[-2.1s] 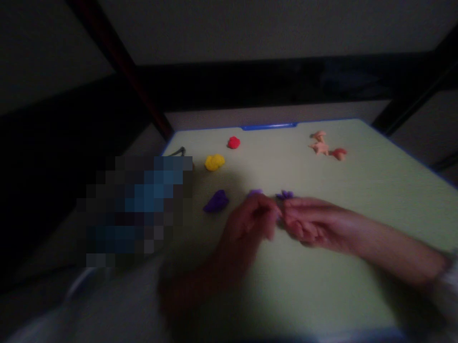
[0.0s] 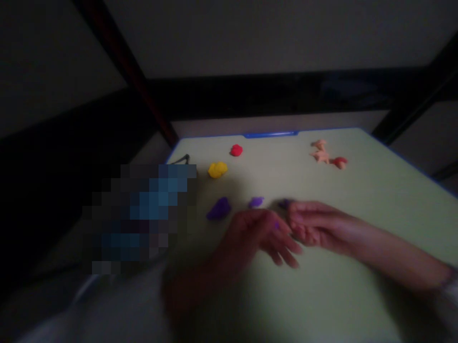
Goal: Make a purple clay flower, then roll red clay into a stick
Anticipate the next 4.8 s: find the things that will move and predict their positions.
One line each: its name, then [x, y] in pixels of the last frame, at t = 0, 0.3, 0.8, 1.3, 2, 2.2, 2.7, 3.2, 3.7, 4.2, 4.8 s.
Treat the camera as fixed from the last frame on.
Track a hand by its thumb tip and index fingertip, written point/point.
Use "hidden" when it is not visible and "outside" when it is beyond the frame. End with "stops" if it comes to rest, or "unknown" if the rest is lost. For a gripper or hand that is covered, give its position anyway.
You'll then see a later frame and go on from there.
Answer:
small purple clay petal: [276, 227] [278, 238] [274, 226] [271, 216] [286, 232] [287, 229] [284, 232] [279, 226] [279, 232] [279, 236] [278, 238]
left hand: [280, 213]/[287, 234] [300, 251]/[279, 242] [277, 211]/[282, 210] [280, 222]/[273, 219] [293, 230]/[279, 255] [292, 235]/[294, 236] [295, 241]/[294, 240] [281, 229]/[283, 222] [284, 234]/[289, 229] [292, 242]/[292, 227] [292, 238]/[294, 231]
right hand: [294, 220]/[293, 223] [297, 215]/[298, 215] [302, 209]/[309, 213] [292, 217]/[297, 218] [289, 239]/[281, 236] [295, 238]/[289, 241] [299, 234]/[305, 251] [288, 230]/[280, 225] [286, 238]/[282, 236] [283, 239]/[284, 240] [282, 244]/[280, 233]

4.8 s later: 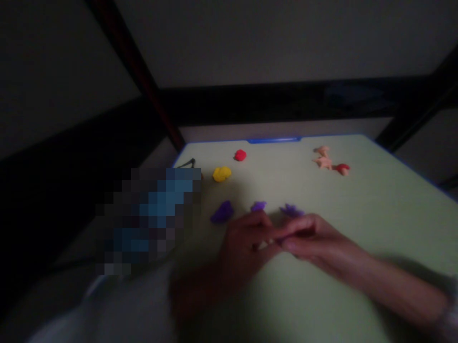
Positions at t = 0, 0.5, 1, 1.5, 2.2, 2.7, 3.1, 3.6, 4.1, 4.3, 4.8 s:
small purple clay petal: [280, 242] [279, 234] [281, 237] [277, 243] [277, 231] [275, 231] [279, 229] [282, 242] [279, 232] [278, 233] [279, 239]
left hand: [293, 242]/[295, 236] [292, 239]/[291, 232] [290, 239]/[288, 236] [293, 243]/[296, 238] [292, 235]/[286, 234] [289, 232]/[285, 236] [286, 233]/[283, 228] [293, 242]/[297, 240] [289, 240]/[286, 227] [286, 236]/[285, 230] [288, 240]/[289, 238]
right hand: [283, 248]/[282, 238] [288, 239]/[281, 235] [288, 240]/[286, 238] [285, 250]/[285, 240] [288, 229]/[297, 244] [287, 235]/[284, 232] [286, 234]/[287, 232] [281, 245]/[287, 245] [287, 236]/[287, 235] [288, 239]/[288, 234] [286, 245]/[280, 238]

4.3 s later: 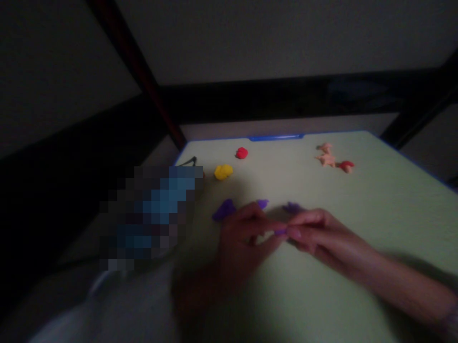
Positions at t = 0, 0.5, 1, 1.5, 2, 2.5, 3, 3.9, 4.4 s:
left hand: [288, 235]/[288, 228] [291, 238]/[292, 236] [286, 237]/[293, 234] [286, 233]/[285, 230] [283, 230]/[283, 223] [289, 233]/[287, 230] [290, 234]/[290, 233] [282, 235]/[290, 228] [289, 239]/[297, 237]
right hand: [291, 237]/[291, 232] [289, 243]/[283, 237] [284, 248]/[278, 237] [290, 230]/[296, 242] [289, 227]/[287, 229] [292, 232]/[285, 224] [293, 233]/[289, 234] [283, 238]/[280, 232] [284, 245]/[292, 235]

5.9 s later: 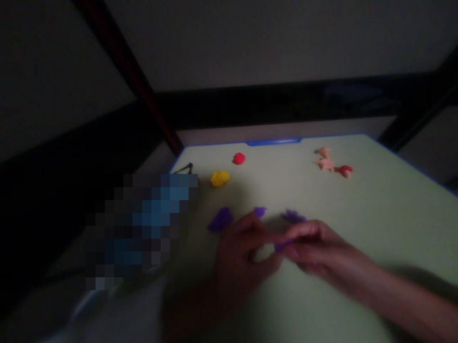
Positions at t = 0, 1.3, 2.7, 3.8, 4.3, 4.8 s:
small purple clay petal: [282, 246] [282, 241] [284, 236] [284, 252] [280, 244] [278, 245]
left hand: [283, 250]/[288, 242] [287, 248]/[288, 236] [287, 246]/[286, 233] [295, 259]/[300, 249] [285, 248]/[286, 244] [284, 247]/[286, 244]
right hand: [285, 256]/[287, 245] [288, 247]/[286, 249] [292, 240]/[288, 242] [289, 260]/[294, 244] [292, 243]/[291, 240] [289, 243]/[289, 247]

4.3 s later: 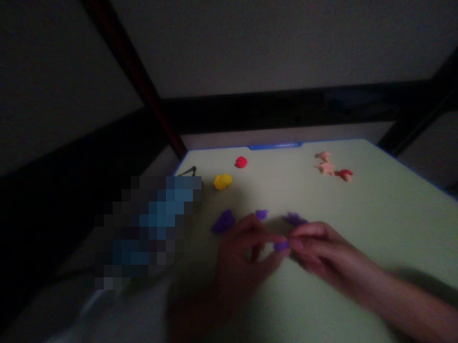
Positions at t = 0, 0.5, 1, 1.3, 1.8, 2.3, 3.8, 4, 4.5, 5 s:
small purple clay petal: [281, 246] [279, 247] [279, 247] [279, 247] [285, 234] [289, 237] [281, 239] [282, 244] [282, 242] [289, 248]
left hand: [286, 250]/[287, 246] [285, 249]/[287, 245] [283, 250]/[286, 248] [286, 249]/[288, 248] [282, 236]/[279, 248] [286, 235]/[282, 256] [286, 244]/[287, 238] [286, 247]/[289, 241] [288, 246]/[290, 238] [294, 255]/[295, 248]
right hand: [293, 244]/[292, 242] [290, 245]/[290, 248] [290, 247]/[289, 246] [287, 245]/[291, 249] [288, 235]/[294, 246] [292, 245]/[286, 237] [287, 243]/[285, 243] [284, 250]/[285, 248] [288, 248]/[285, 243] [293, 255]/[293, 244]

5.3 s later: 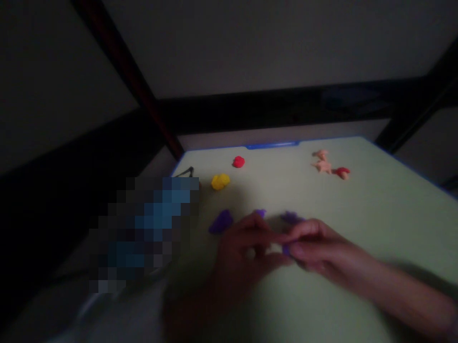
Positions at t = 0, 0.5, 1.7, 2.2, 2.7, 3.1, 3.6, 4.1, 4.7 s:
small purple clay petal: [286, 251] [289, 257] [283, 246] [288, 252] [282, 244] [279, 239] [276, 238] [273, 238] [280, 235]
left hand: [299, 263]/[295, 244] [300, 271]/[299, 259] [294, 253]/[294, 246] [297, 255]/[298, 251] [290, 249]/[290, 241] [283, 244]/[284, 240] [282, 244]/[283, 238] [279, 238]/[281, 238] [282, 243]/[281, 232]
right hand: [294, 256]/[295, 246] [299, 269]/[297, 256] [287, 251]/[285, 246] [282, 257]/[288, 252] [290, 246]/[288, 246] [291, 234]/[292, 240] [288, 237]/[290, 242] [288, 234]/[291, 243] [287, 235]/[292, 245]

